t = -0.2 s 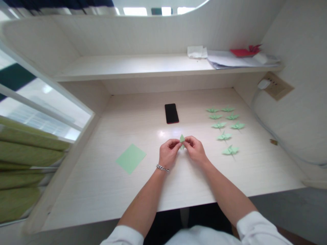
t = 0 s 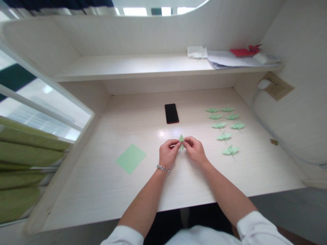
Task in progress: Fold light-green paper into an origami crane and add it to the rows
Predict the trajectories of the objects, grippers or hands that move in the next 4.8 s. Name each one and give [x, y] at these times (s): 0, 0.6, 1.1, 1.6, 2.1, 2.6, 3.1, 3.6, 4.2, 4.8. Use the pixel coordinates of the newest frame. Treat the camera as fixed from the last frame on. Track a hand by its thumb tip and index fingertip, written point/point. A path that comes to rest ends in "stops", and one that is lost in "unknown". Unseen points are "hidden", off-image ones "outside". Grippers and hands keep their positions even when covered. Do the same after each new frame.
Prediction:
light-green folded origami paper: [181, 142] [182, 145] [183, 148] [184, 150] [183, 152] [183, 153] [184, 154] [183, 153] [180, 147] [178, 142]
left hand: [181, 144]/[180, 142] [184, 147]/[181, 143] [186, 148]/[183, 145] [185, 151]/[183, 145] [186, 152]/[184, 147] [186, 153]/[184, 148] [186, 155]/[184, 148] [185, 153]/[181, 146] [183, 147]/[177, 142] [179, 143]/[173, 139]
right hand: [183, 142]/[182, 142] [183, 143]/[183, 143] [183, 144]/[183, 143] [186, 143]/[184, 145] [185, 147]/[184, 148] [185, 148]/[185, 148] [186, 147]/[187, 147] [184, 146]/[185, 146] [182, 143]/[182, 147] [179, 147]/[181, 148]

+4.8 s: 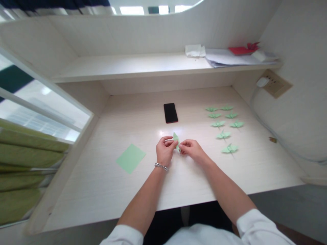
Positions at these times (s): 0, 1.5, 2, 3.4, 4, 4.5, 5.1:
light-green folded origami paper: [177, 142] [172, 140] [175, 140] [181, 149] [180, 146] [180, 145] [181, 140]
left hand: [179, 142]/[172, 138] [172, 139]/[164, 138] [176, 140]/[169, 138] [181, 149]/[180, 146] [181, 147]/[176, 143] [181, 146]/[174, 142] [182, 144]/[180, 139]
right hand: [178, 146]/[180, 148] [176, 150]/[178, 152] [178, 146]/[179, 149] [184, 146]/[183, 146] [182, 147]/[185, 143] [181, 145]/[184, 141] [182, 141]/[180, 140]

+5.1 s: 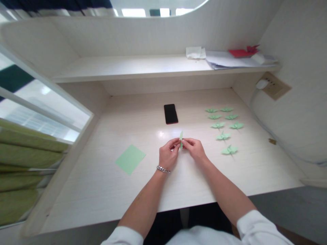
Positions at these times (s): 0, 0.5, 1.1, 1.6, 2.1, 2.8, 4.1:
light-green folded origami paper: [181, 141] [181, 144] [182, 150] [182, 148] [182, 150] [183, 151] [183, 145]
right hand: [182, 142]/[180, 141] [182, 145]/[180, 143] [183, 147]/[183, 145] [183, 146]/[184, 144] [182, 146]/[182, 147] [184, 146]/[182, 150] [184, 143]/[184, 140]

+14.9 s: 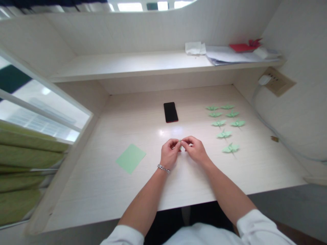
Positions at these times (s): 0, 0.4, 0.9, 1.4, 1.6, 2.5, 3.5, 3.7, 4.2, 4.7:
left hand: [182, 144]/[181, 143] [182, 143]/[177, 140] [183, 144]/[178, 140] [183, 145]/[180, 143] [182, 145]/[180, 143] [182, 144]/[180, 146] [182, 145]/[179, 139] [182, 143]/[181, 144] [181, 145]/[180, 150] [181, 144]/[180, 150]

